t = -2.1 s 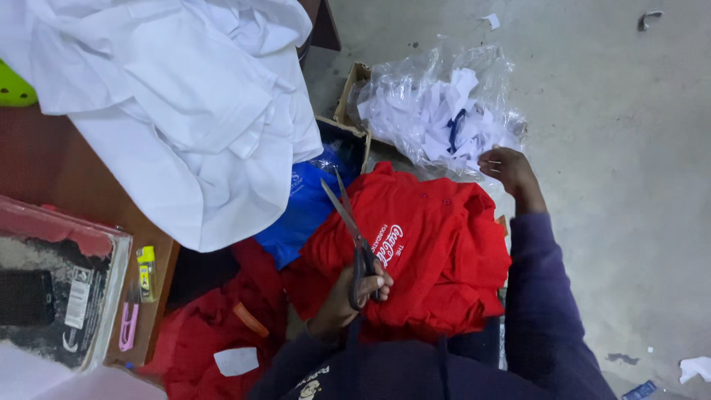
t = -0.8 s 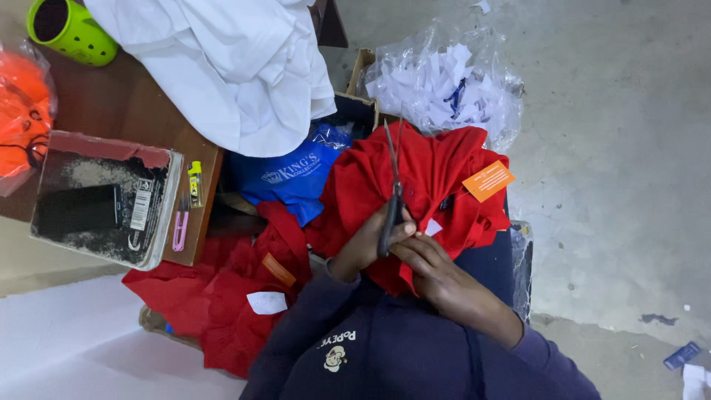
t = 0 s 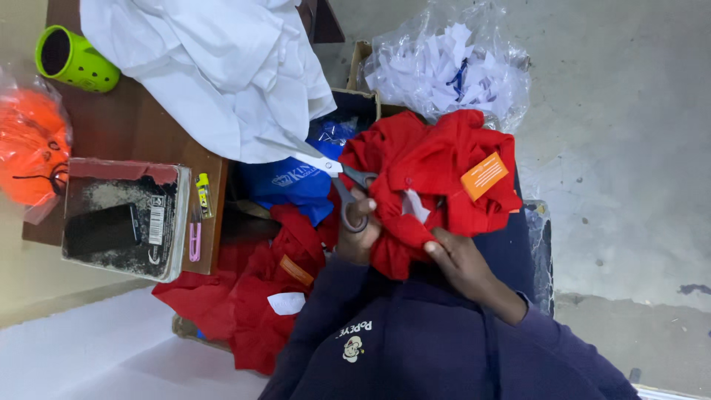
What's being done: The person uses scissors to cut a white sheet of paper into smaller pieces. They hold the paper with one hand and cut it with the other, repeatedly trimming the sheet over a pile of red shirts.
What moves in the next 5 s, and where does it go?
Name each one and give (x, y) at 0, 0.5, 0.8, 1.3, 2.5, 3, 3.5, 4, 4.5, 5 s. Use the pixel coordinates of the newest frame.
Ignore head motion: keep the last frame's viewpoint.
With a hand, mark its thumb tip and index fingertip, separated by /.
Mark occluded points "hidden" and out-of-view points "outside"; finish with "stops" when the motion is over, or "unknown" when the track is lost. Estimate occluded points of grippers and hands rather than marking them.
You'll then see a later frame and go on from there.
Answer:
black-handled scissors: (334, 170) (402, 199) (384, 199) (321, 185) (349, 166) (378, 170) (377, 167) (437, 222) (408, 248) (401, 244)
red polo shirt: (431, 183) (420, 185) (419, 194) (415, 176) (406, 120) (406, 134) (405, 138) (400, 160) (402, 152) (404, 147)
white paper sheet: (416, 206) (467, 279) (460, 275) (471, 200) (438, 171) (447, 158) (442, 161) (478, 168) (493, 150) (494, 145)
left hand: (407, 213)/(405, 194) (427, 271)/(439, 249) (414, 262)/(419, 241) (358, 208)/(345, 199) (398, 197)/(392, 180) (423, 213)/(426, 193) (423, 204)/(421, 178) (431, 253)/(428, 250) (399, 280)/(409, 267) (386, 275)/(383, 263)
right hand: (427, 249)/(430, 255) (463, 213)/(452, 201) (474, 211)/(469, 194) (471, 218)/(482, 195) (449, 179)/(453, 164) (440, 211)/(455, 183) (432, 213)/(437, 206) (481, 194)/(466, 194) (493, 181)/(480, 173) (486, 177)/(473, 163)

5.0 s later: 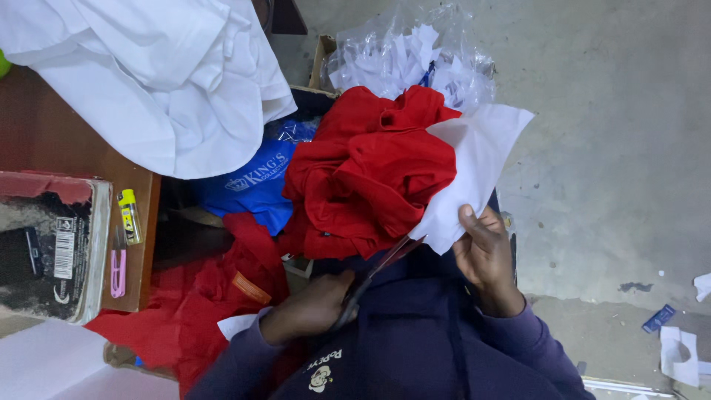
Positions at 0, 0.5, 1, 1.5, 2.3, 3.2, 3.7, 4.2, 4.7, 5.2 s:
black-handled scissors: (372, 272) (392, 266) (403, 261) (416, 249) (372, 253) (384, 274) (403, 269) (389, 265) (376, 272) (379, 285)
white paper sheet: (472, 172) (469, 181) (470, 196) (474, 206) (448, 236) (465, 239) (464, 246) (457, 243) (444, 250) (461, 252)
left hand: (356, 308)/(352, 293) (372, 301)/(365, 296) (374, 294)/(374, 287) (399, 289)/(392, 275) (323, 253)/(318, 238) (350, 315)/(347, 303) (366, 309)/(365, 299) (343, 292)/(347, 285) (330, 278)/(328, 270) (342, 324)/(343, 309)
right hand: (465, 207)/(449, 190) (449, 228)/(440, 225) (435, 255)/(427, 249) (424, 263)/(417, 251) (490, 241)/(486, 255) (449, 267)/(457, 236) (440, 276)/(449, 247) (434, 262)/(441, 232) (429, 250)/(431, 238) (448, 270)/(450, 245)

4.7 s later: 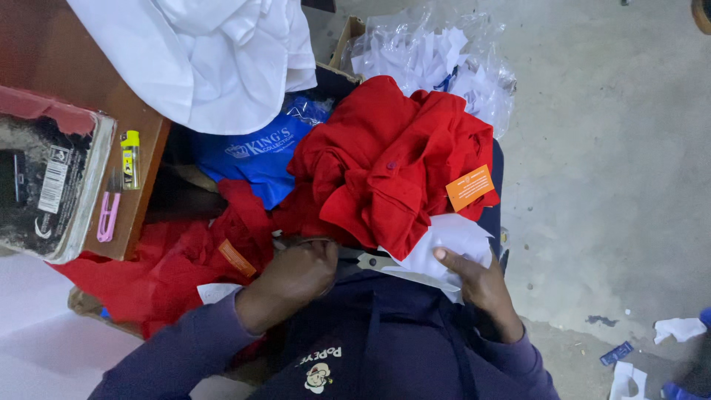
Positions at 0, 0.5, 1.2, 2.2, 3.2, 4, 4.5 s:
black-handled scissors: (371, 262) (373, 275) (390, 269) (357, 274) (389, 268) (280, 146) hidden
red polo shirt: (394, 164) (392, 164) (391, 165) (394, 165) (392, 163) (354, 162) hidden
white paper sheet: (447, 251) (459, 256) (446, 267) (460, 279) (417, 300) (481, 263) (509, 206)
left hand: (324, 260)/(324, 252) (330, 307)/(333, 292) (347, 297)/(345, 286) (312, 298)/(323, 282) (338, 303)/(338, 295) (292, 181)/(278, 151) unknown
right hand: (433, 248)/(435, 237) (443, 272)/(449, 248) (435, 278)/(439, 254) (454, 268)/(448, 255) (401, 292)/(401, 286) (481, 256)/(473, 241) (504, 188)/(502, 193)

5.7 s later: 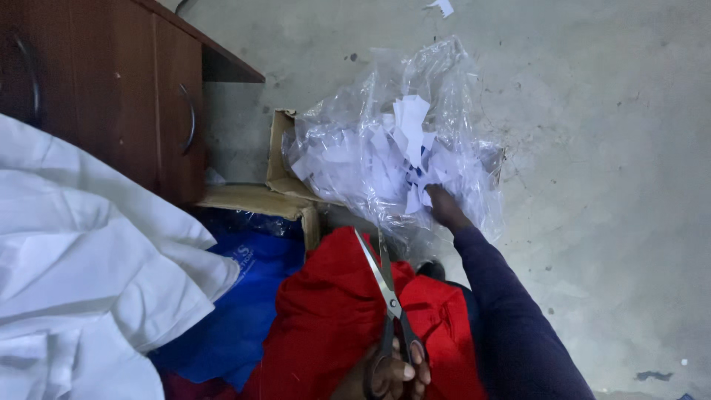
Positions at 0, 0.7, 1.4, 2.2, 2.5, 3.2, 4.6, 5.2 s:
black-handled scissors: (393, 303) (389, 228) (377, 204) (349, 267) (273, 214) (297, 193) (367, 153) (364, 180)
white paper sheet: (428, 183) (423, 165) hidden hidden hidden hidden hidden hidden
red polo shirt: (355, 322) (355, 322) (396, 226) (377, 230) (387, 222) (374, 233) (373, 219) (374, 212)
white paper sheet: hidden hidden hidden (405, 303) (389, 271) (395, 210) (414, 214) (429, 213)
left hand: (413, 371)/(419, 358) (406, 275)/(410, 270) (416, 236)/(406, 209) (357, 263)/(359, 224) (333, 259)/(327, 226) (343, 227)/(333, 223) (390, 202)/(379, 188) (396, 227)/(395, 217)
right hand: (419, 203)/(421, 185) (432, 201)/(440, 187) (442, 252)/(441, 238) (410, 253)/(399, 240) (408, 243)/(400, 231) (421, 197)/(414, 190) (413, 200)/(400, 213) (410, 231)/(406, 233)

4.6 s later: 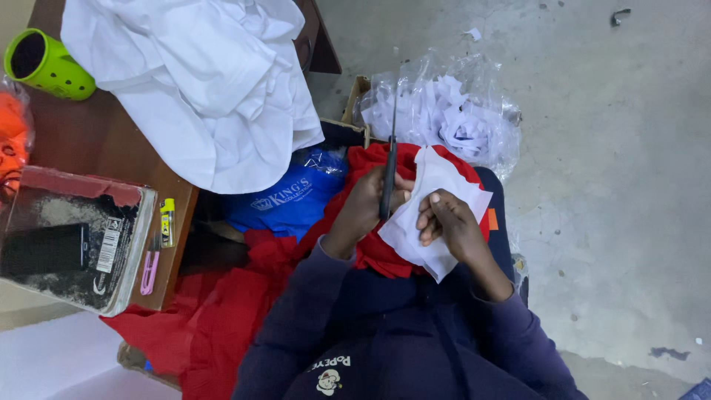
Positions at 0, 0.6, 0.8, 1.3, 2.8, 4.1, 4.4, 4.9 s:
black-handled scissors: (392, 147) (387, 173) (396, 211) (419, 182) (380, 310) (399, 291) (383, 307) (390, 298)
red polo shirt: (394, 211) (395, 206) (395, 206) (392, 209) (389, 213) (380, 210) stops
white paper sheet: (435, 209) (450, 209) (446, 215) (444, 221) (461, 226) (455, 235) (460, 229) (449, 236)
left hand: (412, 195)/(402, 181) (417, 221)/(416, 211) (413, 267)/(412, 253) (423, 229)/(418, 207) (358, 338)/(357, 337) (376, 323)/(365, 321) (359, 336)/(359, 334) (370, 336)/(366, 325)
right hand: (435, 195)/(421, 208) (430, 227)/(426, 229) (450, 221)/(449, 235) (438, 244)/(434, 244) (458, 247)/(449, 240) (444, 259)/(434, 254) (457, 246)/(448, 233) (442, 258)/(433, 253)

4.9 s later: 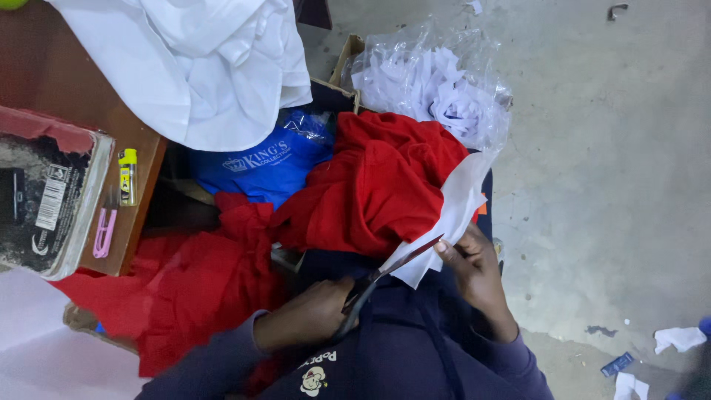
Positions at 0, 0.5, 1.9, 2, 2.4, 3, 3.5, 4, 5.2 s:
black-handled scissors: (375, 277) (391, 270) (378, 243) (379, 246) (373, 266) (366, 270) (373, 269) (375, 265) (362, 266)
white paper sheet: (448, 220) (447, 225) (446, 233) (448, 236) (490, 239) (479, 238) (453, 245) (441, 255) (450, 251)
left hand: (353, 315)/(349, 303) (373, 299)/(360, 294) (334, 256)/(331, 241) (337, 253)/(332, 238) (336, 286)/(338, 273) (335, 300)/(328, 291) (340, 302)/(333, 295) (342, 301)/(336, 293) (322, 269)/(315, 262)
right hand: (439, 243)/(429, 236) (433, 254)/(424, 248) (434, 237)/(432, 216) (433, 239)/(431, 218) (479, 238)/(477, 225) (474, 245)/(475, 215) (439, 267)/(446, 223) (422, 289)/(421, 277) (440, 245)/(438, 231)

